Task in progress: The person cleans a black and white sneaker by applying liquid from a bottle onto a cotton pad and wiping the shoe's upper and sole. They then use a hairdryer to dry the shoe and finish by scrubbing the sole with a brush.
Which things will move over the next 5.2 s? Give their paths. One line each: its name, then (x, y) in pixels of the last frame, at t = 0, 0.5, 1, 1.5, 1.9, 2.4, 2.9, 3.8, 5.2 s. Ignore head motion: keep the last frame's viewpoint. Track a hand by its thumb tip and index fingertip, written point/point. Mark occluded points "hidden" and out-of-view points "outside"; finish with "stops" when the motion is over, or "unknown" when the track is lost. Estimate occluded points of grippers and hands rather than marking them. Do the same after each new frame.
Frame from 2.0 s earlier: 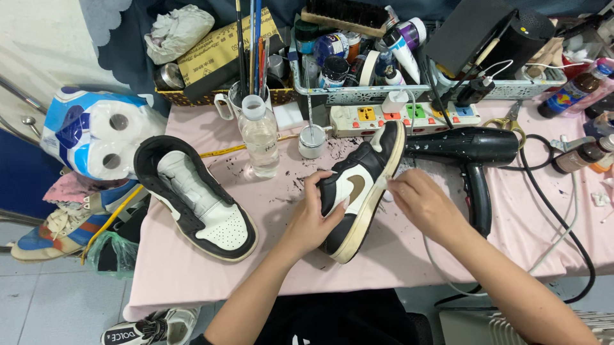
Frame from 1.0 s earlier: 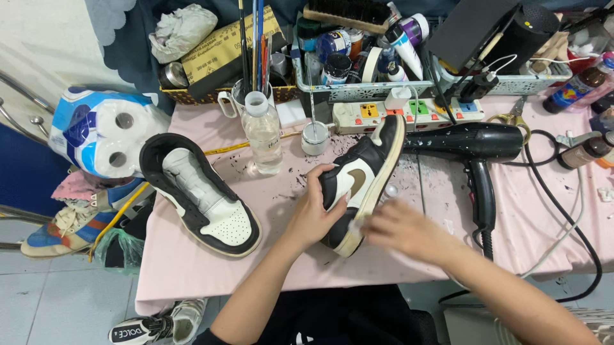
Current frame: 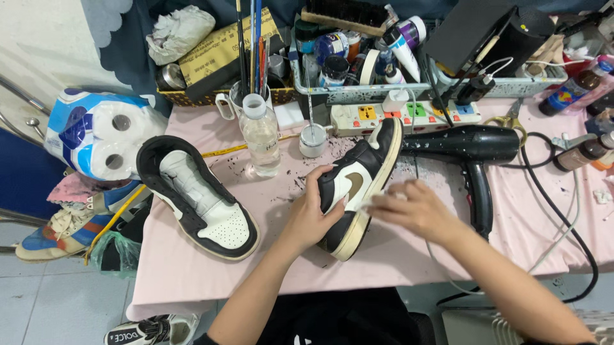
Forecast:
black and white sneaker with brown swoosh: (359, 188) (360, 190) (361, 190) (364, 191) (368, 191) stops
small white cleaning pad: (368, 203) (379, 189) (393, 165) (390, 183) (411, 134) (409, 122) (405, 161) hidden hidden
left hand: (343, 200)/(327, 164) (344, 203)/(328, 167) (345, 204)/(329, 169) (350, 207)/(333, 169) (363, 209)/(347, 171) (361, 211)/(347, 172) (364, 210)/(350, 170) (359, 207)/(345, 168) (358, 207)/(342, 168)
right hand: (383, 212)/(363, 206) (391, 198)/(377, 183) (395, 176)/(399, 163) (384, 192)/(394, 180) (411, 143)/(420, 148) (411, 119)/(416, 120) (404, 166)/(415, 160) (380, 207)/(384, 200) (362, 246)/(365, 240)

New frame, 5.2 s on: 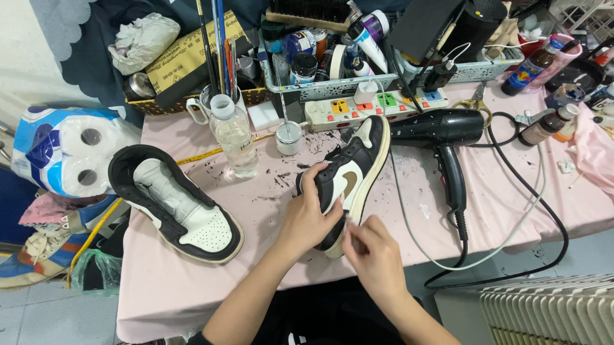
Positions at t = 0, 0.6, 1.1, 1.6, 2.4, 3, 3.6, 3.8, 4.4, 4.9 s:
black and white sneaker with brown swoosh: (349, 184) (347, 186) (351, 188) (342, 188) (376, 168) (421, 123) (424, 150) (431, 160) (406, 169) (394, 183)
small white cleaning pad: hidden hidden (332, 261) (396, 225) (474, 243) (480, 198) (478, 217) (468, 217) (430, 197) (429, 184)
left hand: (340, 199)/(320, 162) (336, 199)/(317, 162) (337, 202)/(314, 165) (333, 221)/(298, 189) (391, 213)/(363, 177) (456, 200)/(410, 159) (389, 168)/(375, 137) (386, 171)/(401, 144) (341, 181)/(372, 158) (336, 197)/(363, 176)
right hand: (346, 236)/(349, 230) (356, 197)/(361, 196) (344, 261)/(345, 250) (409, 221)/(391, 215) (463, 251)/(484, 242) (480, 216)/(495, 221) (476, 207)/(493, 214) (458, 219)/(474, 234) (428, 202)/(437, 206) (424, 195)/(428, 193)

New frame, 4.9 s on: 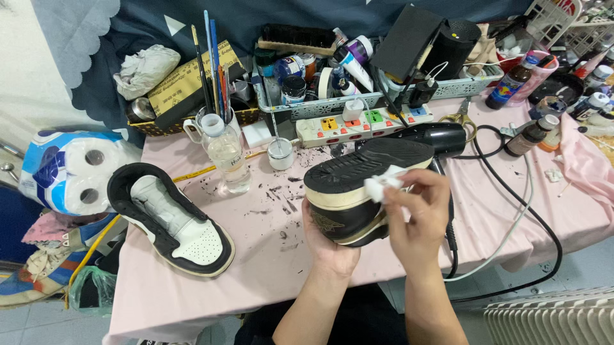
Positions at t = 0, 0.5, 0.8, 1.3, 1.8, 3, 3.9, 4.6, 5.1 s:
black and white sneaker with brown swoosh: (363, 187) (363, 191) (367, 182) (361, 197) (359, 200) (355, 197) (369, 201) (380, 206) (432, 208)
small white cleaning pad: (384, 183) (389, 183) (348, 200) (390, 184) (424, 161) (438, 147) (391, 193) (476, 195) (489, 180)
left hand: (309, 201)/(335, 181) (312, 204)/(334, 188) (315, 205)/(336, 194) (311, 212)/(330, 199) (308, 216)/(332, 201) (306, 217)/(328, 204) (323, 216)/(341, 201) (323, 218)/(346, 209) (368, 253)/(367, 219)
right hand: (381, 193)/(382, 191) (385, 192)/(387, 189) (355, 216)/(349, 213) (393, 194)/(391, 189) (423, 173)/(423, 167) (437, 159)/(442, 157) (390, 204)/(388, 200) (492, 200)/(478, 183) (499, 156)/(481, 139)

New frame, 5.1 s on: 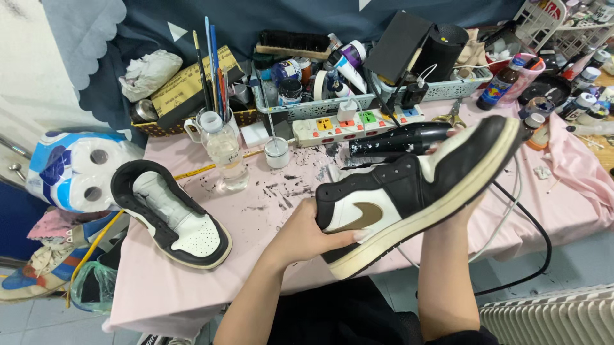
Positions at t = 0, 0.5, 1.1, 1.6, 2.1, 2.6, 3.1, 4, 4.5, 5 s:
black and white sneaker with brown swoosh: (417, 196) (380, 205) (315, 225) (314, 218) (311, 211) (302, 220) (304, 222) (302, 223) (295, 218) (294, 218)
small white cleaning pad: (471, 170) (484, 150) (406, 181) (395, 177) (410, 166) (360, 172) (330, 178) (348, 168) (372, 161) (371, 156)
left hand: (357, 238)/(356, 208) (341, 240)/(340, 221) (292, 266)/(295, 253) (249, 214)/(290, 204) (269, 235)/(291, 219) (302, 250)/(312, 236) (308, 248)/(316, 235) (318, 248)/(323, 234) (295, 251)/(309, 241) (291, 252)/(307, 241)
right hand: (480, 148)/(463, 133) (483, 159)/(486, 150) (413, 184)/(406, 175) (401, 178)/(397, 169) (414, 173)/(418, 162) (365, 181)/(366, 171) (350, 190)/(345, 180) (355, 184)/(346, 174) (376, 167)/(375, 162) (374, 168)/(374, 162)

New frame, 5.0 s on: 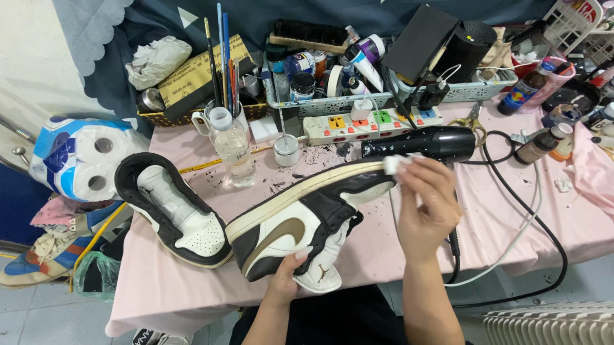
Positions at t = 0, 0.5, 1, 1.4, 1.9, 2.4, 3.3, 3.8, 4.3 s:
black and white sneaker with brown swoosh: (305, 218) (310, 216) (304, 216) (307, 214) (313, 211) (306, 211) (294, 199) (288, 191) (289, 186)
small white cleaning pad: (395, 164) (406, 158) (392, 158) (386, 159) (383, 162) (363, 145) (339, 157) (323, 133) (327, 122)
left hand: (300, 254)/(316, 243) (283, 253)/(301, 234) (277, 251)/(294, 230) (271, 243)/(291, 218) (265, 234)/(290, 210) (264, 236)/(285, 210) (253, 235)/(273, 212) (252, 230)/(270, 207) (255, 227)/(273, 206)
right hand: (397, 176)/(398, 171) (404, 171)/(411, 166) (394, 170)/(401, 162) (384, 171)/(393, 160) (378, 175)/(389, 168) (363, 159)/(371, 145) (336, 171)/(342, 162) (328, 156)/(334, 145) (331, 143)/(336, 130)

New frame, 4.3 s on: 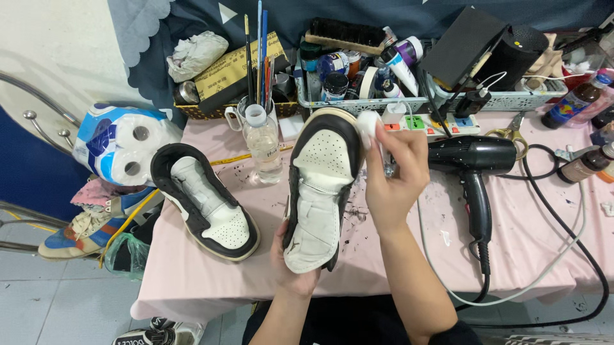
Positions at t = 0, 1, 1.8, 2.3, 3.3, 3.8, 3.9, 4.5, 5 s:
black and white sneaker with brown swoosh: (320, 187) (310, 171) (364, 203) (367, 214) (339, 211) stops
small white cleaning pad: (368, 125) (432, 178) (429, 183) (426, 187) (385, 187) (377, 186) (379, 181) (369, 200) (368, 203)
left hand: (284, 225)/(303, 206) (272, 209)/(282, 197) (312, 228)/(323, 214) (366, 245)/(356, 217) (324, 188)/(342, 183) (324, 187)/(341, 182) stops
right hand: (371, 147)/(378, 133) (430, 184)/(445, 177) (439, 188)/(421, 175) (432, 194)/(414, 176) (395, 197)/(380, 183) (370, 200)/(379, 184) (372, 201)/(378, 186) (363, 218)/(368, 207) (367, 217)/(368, 200)

